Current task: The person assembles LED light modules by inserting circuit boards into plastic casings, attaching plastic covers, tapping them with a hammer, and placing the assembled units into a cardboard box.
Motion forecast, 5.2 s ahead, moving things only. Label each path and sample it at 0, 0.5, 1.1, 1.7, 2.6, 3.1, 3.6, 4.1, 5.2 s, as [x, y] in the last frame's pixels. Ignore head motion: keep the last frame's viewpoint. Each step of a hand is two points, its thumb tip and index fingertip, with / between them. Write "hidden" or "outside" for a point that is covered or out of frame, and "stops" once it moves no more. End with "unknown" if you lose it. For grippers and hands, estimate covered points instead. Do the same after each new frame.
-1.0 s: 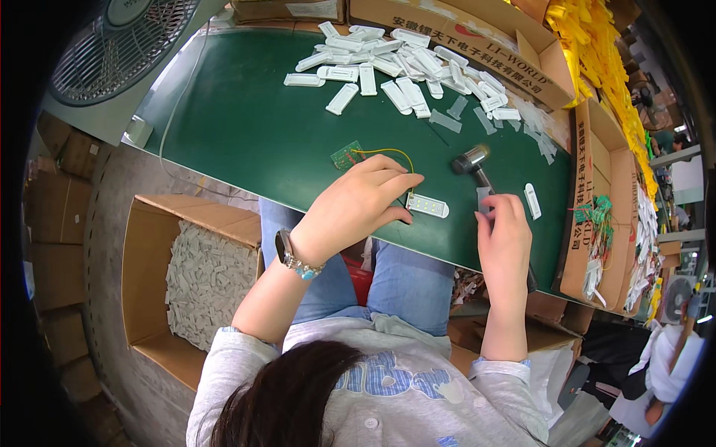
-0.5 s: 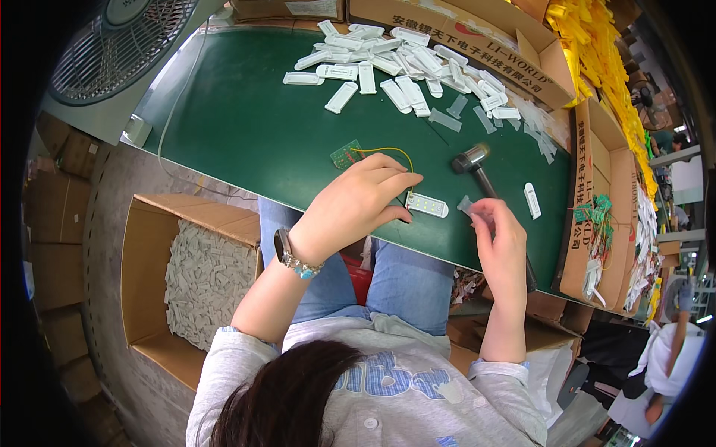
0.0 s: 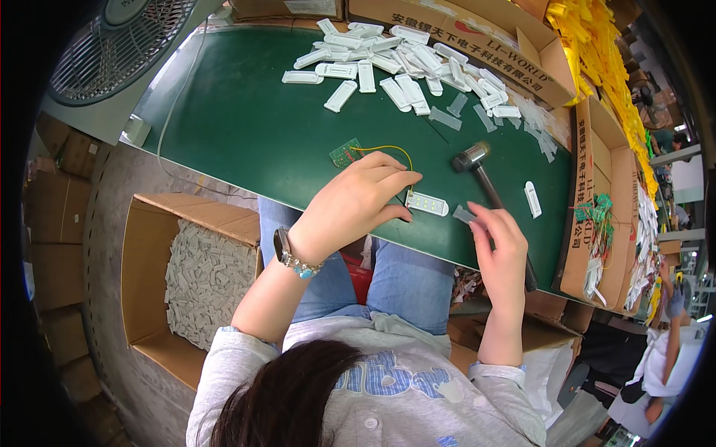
black-handled hammer: [493, 198] [493, 198] [493, 198] [493, 198] [483, 241] [498, 224] [499, 212] [502, 201] [502, 201]
translucent plastic cover: [467, 217] [471, 220] [421, 201] [427, 202] [425, 199] [428, 200] [428, 200] [431, 200] hidden
white LED casing with wired green circuit board: [427, 203] [426, 203] [421, 201] [425, 202] [425, 199] [427, 200] [426, 201] [429, 200] [582, 226]
right hand: [474, 225]/[474, 208] [479, 231]/[479, 212] [432, 215]/[424, 198] [480, 222]/[495, 203] [506, 286]/[513, 252] [506, 275]/[517, 241] [502, 262]/[512, 225] [450, 223]/[448, 195] [584, 220]/[592, 208]

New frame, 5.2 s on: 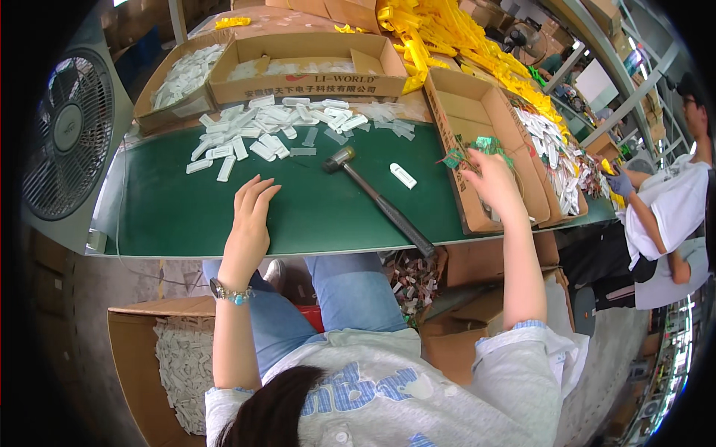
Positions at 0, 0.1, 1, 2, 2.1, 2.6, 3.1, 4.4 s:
left hand: [254, 219]/[275, 188] [257, 217]/[278, 187] outside [265, 372]/[249, 368] [261, 365]/[245, 362] [264, 375]/[258, 373] [232, 358]/[229, 356] [202, 231]/[206, 213]
right hand: [467, 167]/[472, 153] [464, 168]/[468, 157] [393, 219]/[387, 202] [405, 190]/[392, 178] [403, 190]/[389, 177] [379, 240]/[363, 227] [367, 268]/[343, 246] [319, 276]/[304, 251]

